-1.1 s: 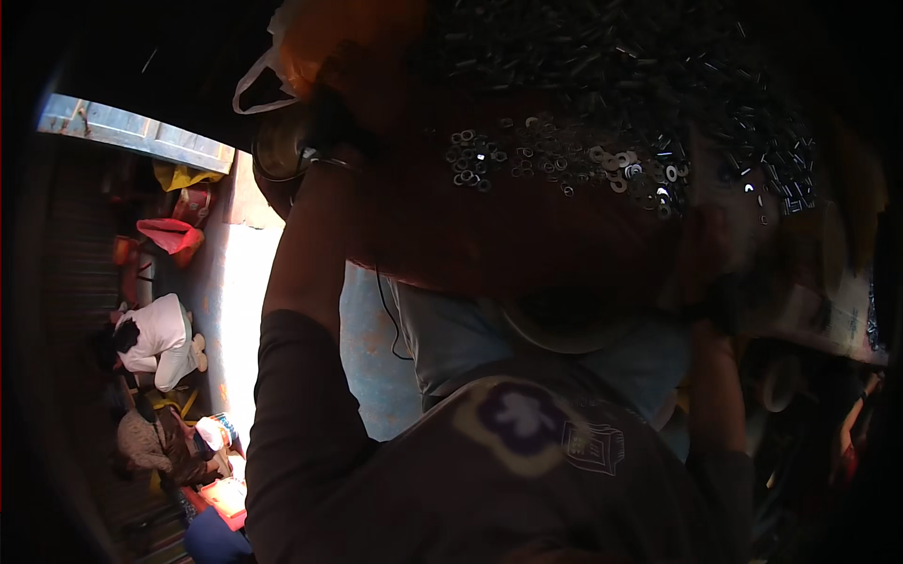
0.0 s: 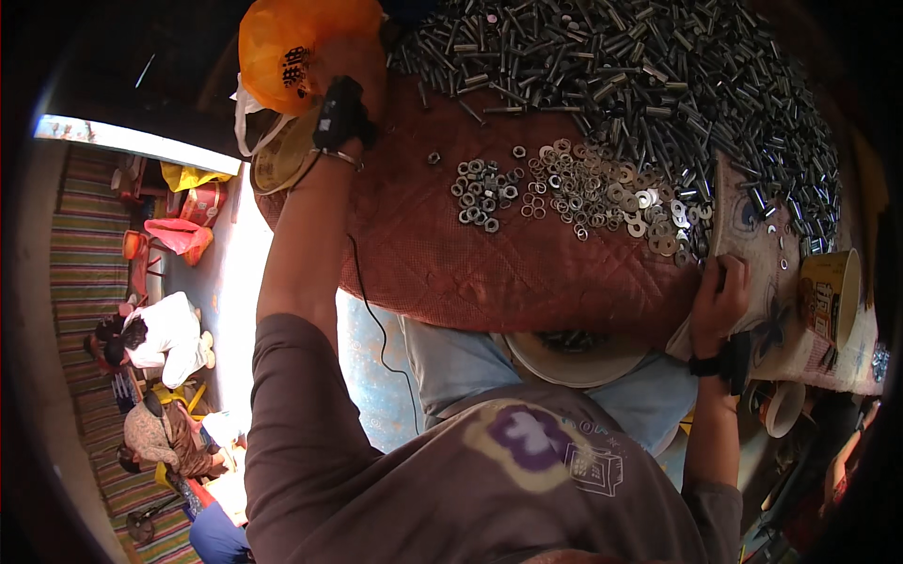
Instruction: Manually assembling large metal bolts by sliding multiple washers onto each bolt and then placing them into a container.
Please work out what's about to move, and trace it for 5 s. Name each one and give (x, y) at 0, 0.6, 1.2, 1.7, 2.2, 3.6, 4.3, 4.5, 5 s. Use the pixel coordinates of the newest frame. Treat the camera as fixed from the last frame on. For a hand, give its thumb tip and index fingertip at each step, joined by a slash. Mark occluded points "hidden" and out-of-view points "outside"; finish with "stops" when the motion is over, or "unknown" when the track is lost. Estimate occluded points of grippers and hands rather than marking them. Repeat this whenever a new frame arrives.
orange plastic bag: (303, 51) (281, 128) stops
large metal bolt: hidden hidden hidden hidden hidden hidden hidden (532, 230) (550, 223)
left hand: (369, 54)/(359, 45) (445, 45)/(422, 35) (534, 67)/(514, 34) (435, 50)/(418, 49) (439, 55)/(426, 53) (448, 127)/(437, 107) (518, 223)/(514, 213) (533, 243)/(531, 226) (449, 168)/(438, 154)
right hand: (715, 260)/(720, 257) (715, 263)/(720, 260) (717, 260)/(721, 258) (718, 266)/(721, 262) (717, 266)/(721, 262) (715, 256)/(720, 253) (546, 226)/(546, 207) (541, 241)/(543, 224) (564, 220)/(564, 215)

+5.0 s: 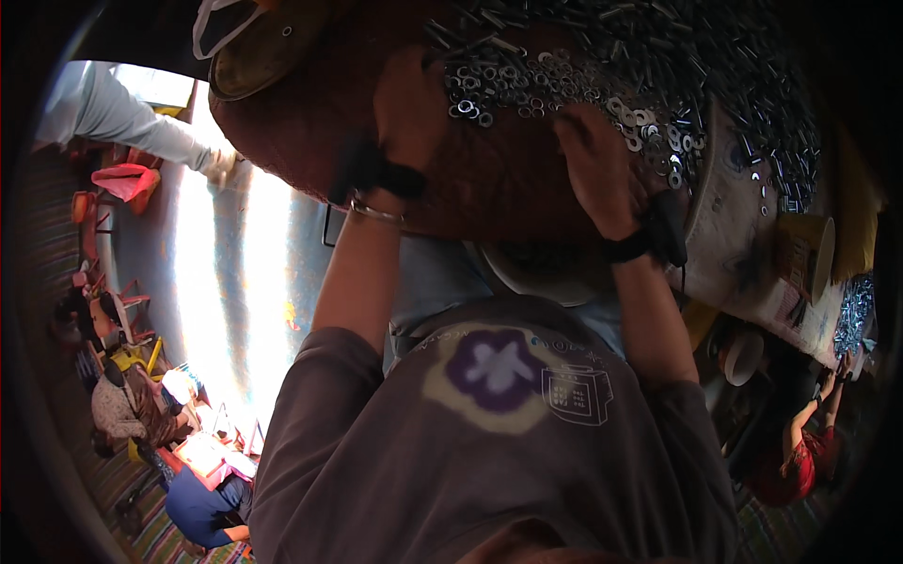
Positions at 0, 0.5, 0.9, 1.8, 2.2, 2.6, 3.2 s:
large metal bolt: (549, 124) (565, 122) (546, 135) (599, 151) (562, 151) (550, 144) (528, 141)
small metal hex nut: hidden hidden (548, 126) (573, 139) (585, 146) (564, 156) hidden
left hand: (440, 63)/(427, 49) (447, 60)/(437, 50) (540, 149)/(539, 127) (553, 157)/(559, 140) (562, 144)/(564, 143) (550, 137)/(557, 144) (533, 129)/(543, 131)
right hand: (560, 125)/(559, 122) (560, 126)/(563, 116) (568, 143)/(568, 127) (643, 165)/(635, 149) (595, 176)/(590, 162) (565, 171)/(577, 171) (555, 176)/(574, 165)

